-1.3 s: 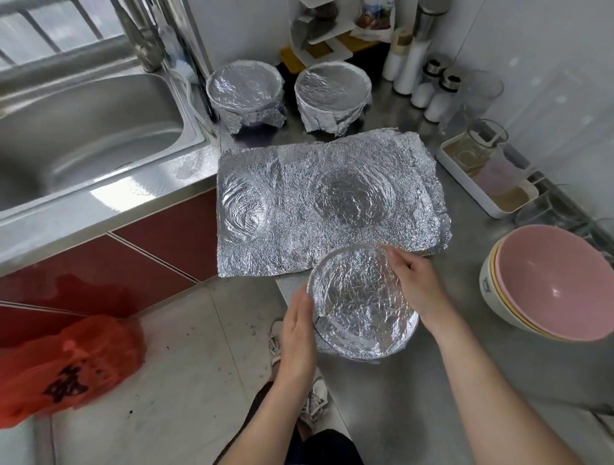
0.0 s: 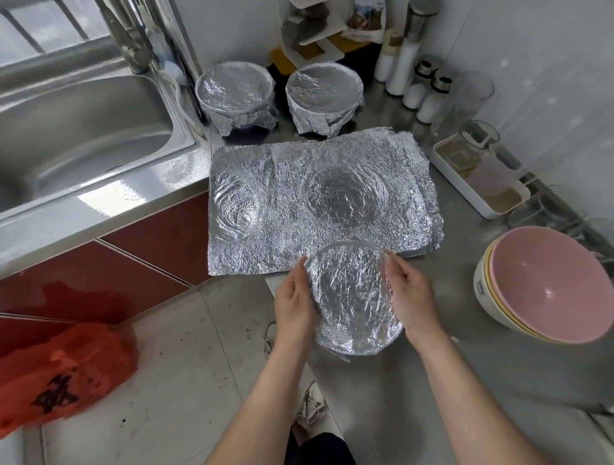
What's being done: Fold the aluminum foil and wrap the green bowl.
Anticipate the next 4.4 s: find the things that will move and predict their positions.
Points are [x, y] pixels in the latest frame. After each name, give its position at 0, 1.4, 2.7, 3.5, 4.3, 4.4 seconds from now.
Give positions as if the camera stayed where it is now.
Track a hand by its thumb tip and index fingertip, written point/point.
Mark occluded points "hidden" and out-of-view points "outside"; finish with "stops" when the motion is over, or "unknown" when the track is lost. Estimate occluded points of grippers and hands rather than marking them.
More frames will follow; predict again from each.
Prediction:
foil-wrapped green bowl: [353, 298] [348, 309] [352, 312] [349, 313] [341, 239] [351, 219]
left hand: [304, 260]/[308, 260] [299, 263]/[307, 265] [342, 255]/[339, 237] [301, 262]/[311, 273] [264, 165]/[285, 170] [254, 180]/[268, 182]
right hand: [385, 261]/[387, 245] [406, 246]/[400, 235] [396, 271]/[383, 262] [406, 282]/[383, 291] [401, 241]/[371, 231] [404, 238]/[378, 225]

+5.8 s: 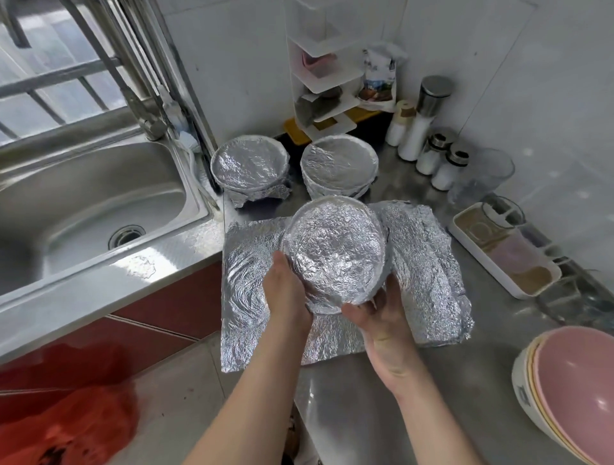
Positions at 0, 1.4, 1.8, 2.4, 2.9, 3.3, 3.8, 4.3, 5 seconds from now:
foil-wrapped green bowl: [335, 253] [323, 278] [324, 278] [332, 264] [347, 251] [352, 260] [353, 280] [356, 299] [406, 186]
left hand: [279, 253]/[297, 268] [276, 272]/[270, 270] [285, 273]/[281, 276] [292, 249]/[288, 256] [313, 224]/[314, 228] [304, 225]/[296, 254] [309, 255]/[312, 274] [305, 267]/[306, 291] [335, 152]/[346, 154]
right hand: [333, 313]/[361, 261] [367, 259]/[369, 247] [367, 260]/[365, 249] [379, 244]/[371, 238] [391, 239]/[384, 239] [395, 236]/[391, 232] [396, 259]/[390, 269] [406, 271]/[395, 293] [448, 199]/[437, 208]

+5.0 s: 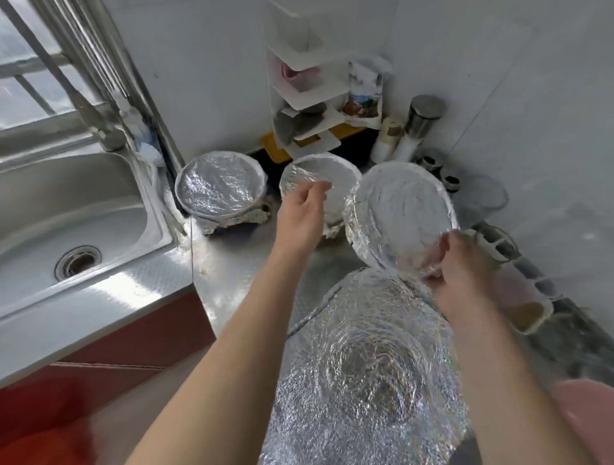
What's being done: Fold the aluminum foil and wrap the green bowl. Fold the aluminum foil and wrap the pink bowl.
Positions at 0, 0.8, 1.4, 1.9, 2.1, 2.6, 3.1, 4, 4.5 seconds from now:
foil-wrapped green bowl: [400, 219] [408, 225] [404, 203] [388, 184] [385, 179] stops
foil-covered bowl: [322, 184] [322, 188] [311, 191] [306, 191] stops
stack of aluminum foil sheets: [365, 388] [365, 388] [365, 388] [365, 388] [365, 388] [365, 388] [322, 384] [350, 355] [353, 365]
left hand: [323, 181]/[335, 183] [367, 209]/[370, 227] [343, 224]/[345, 224] [333, 236]/[327, 224] [322, 244]/[323, 227] [332, 319]/[318, 298] [280, 320]/[274, 329] [290, 382]/[275, 343] outside
right hand: [445, 233]/[434, 244] [430, 247]/[430, 248] [416, 227]/[416, 227] [409, 200]/[397, 207] [411, 192]/[397, 198] [395, 224]/[397, 226] [401, 318]/[422, 287] [378, 451]/[379, 380] [377, 461]/[378, 387]

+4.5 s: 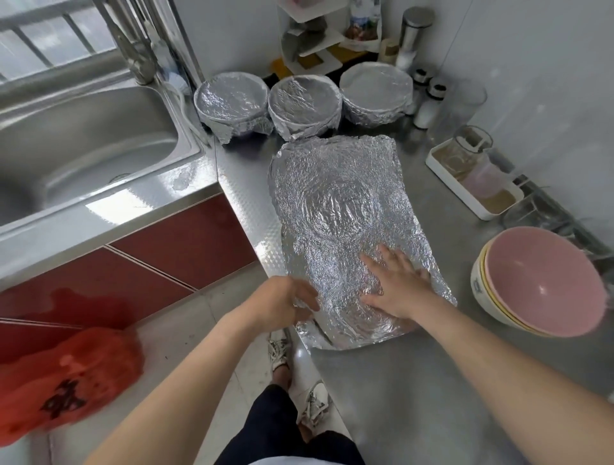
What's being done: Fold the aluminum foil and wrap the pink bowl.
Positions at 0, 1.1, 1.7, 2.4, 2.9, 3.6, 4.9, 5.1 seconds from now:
stack of aluminum foil sheets: [345, 242] [341, 204] stops
aluminum foil sheet: [345, 242] [346, 242] [341, 226] [340, 222] [339, 218] [342, 220] [336, 223] [338, 222]
left hand: [312, 315]/[321, 306] [278, 267]/[280, 263] [282, 259]/[275, 275] [273, 258]/[268, 271] [361, 254]/[350, 223] [354, 269]/[335, 229] [281, 271]/[260, 244] [277, 273]/[260, 256]
right hand: [359, 296]/[363, 248] [406, 281]/[404, 260] [399, 259]/[412, 264] [398, 249]/[406, 256] [396, 246]/[406, 254] [354, 290]/[366, 254] [353, 301]/[364, 263] [365, 300]/[382, 262]

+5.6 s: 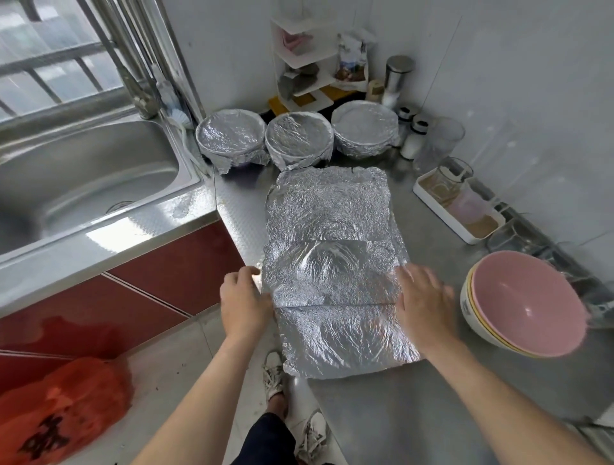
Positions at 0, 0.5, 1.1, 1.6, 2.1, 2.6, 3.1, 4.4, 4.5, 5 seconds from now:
aluminum foil sheet: [332, 251] [337, 254] [351, 254] [331, 250] [328, 223] [316, 116] [279, 141] [338, 232] [338, 230] [333, 240]
pink bowl: [529, 303] [532, 304] [540, 258] [405, 245] [431, 227] [374, 225] [355, 247] hidden hidden hidden
left hand: [265, 292]/[259, 272] [331, 311]/[342, 281] [450, 281]/[470, 277] [319, 302]/[341, 264] [303, 229]/[319, 219] [240, 168]/[258, 153] [269, 201]/[272, 185] [260, 258]/[260, 251] [263, 274]/[261, 264] [288, 236]/[263, 234]
right hand: [400, 296]/[398, 266] [471, 289]/[476, 285] [503, 282]/[498, 273] [408, 299]/[404, 294] [430, 285]/[421, 282] [375, 279]/[369, 270] [372, 244]/[373, 226] [412, 228]/[424, 210] [406, 228]/[416, 209] [397, 238]/[402, 220]

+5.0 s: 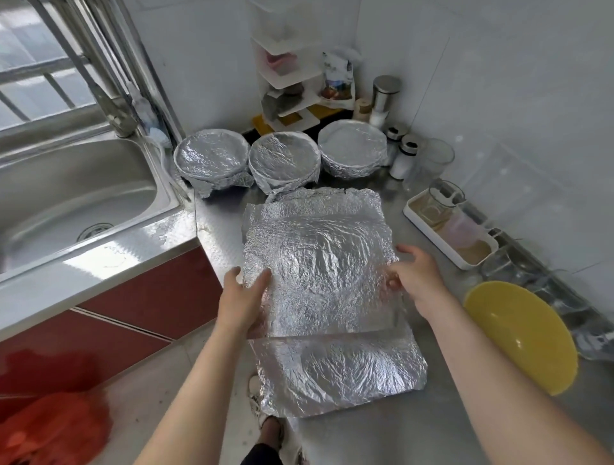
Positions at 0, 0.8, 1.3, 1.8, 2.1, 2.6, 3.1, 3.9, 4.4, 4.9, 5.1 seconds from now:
aluminum foil sheet: [321, 275] [317, 281] [323, 276] [321, 272] [323, 270] [322, 272] [331, 272] [333, 270] [336, 303] [331, 309] [330, 305]
pink bowl: hidden hidden hidden hidden hidden hidden hidden hidden [323, 356] [341, 365] [342, 362]
left hand: [273, 271]/[246, 267] [262, 305]/[261, 300] [275, 271]/[252, 236] [331, 313]/[332, 282] [320, 314]/[317, 299] [317, 314]/[317, 299] [320, 314]/[322, 303] [324, 309]/[323, 305] [313, 335]/[315, 337] [351, 360]/[343, 353] [347, 358]/[341, 353]
right hand: [388, 269]/[393, 248] [375, 261]/[388, 243] [382, 251]/[396, 224] [340, 298]/[345, 261] [349, 309]/[347, 295] [389, 284]/[407, 275] [398, 295]/[409, 282] [345, 307]/[345, 314] [341, 346]/[339, 357] [349, 354]/[346, 347] [356, 357]/[348, 349]

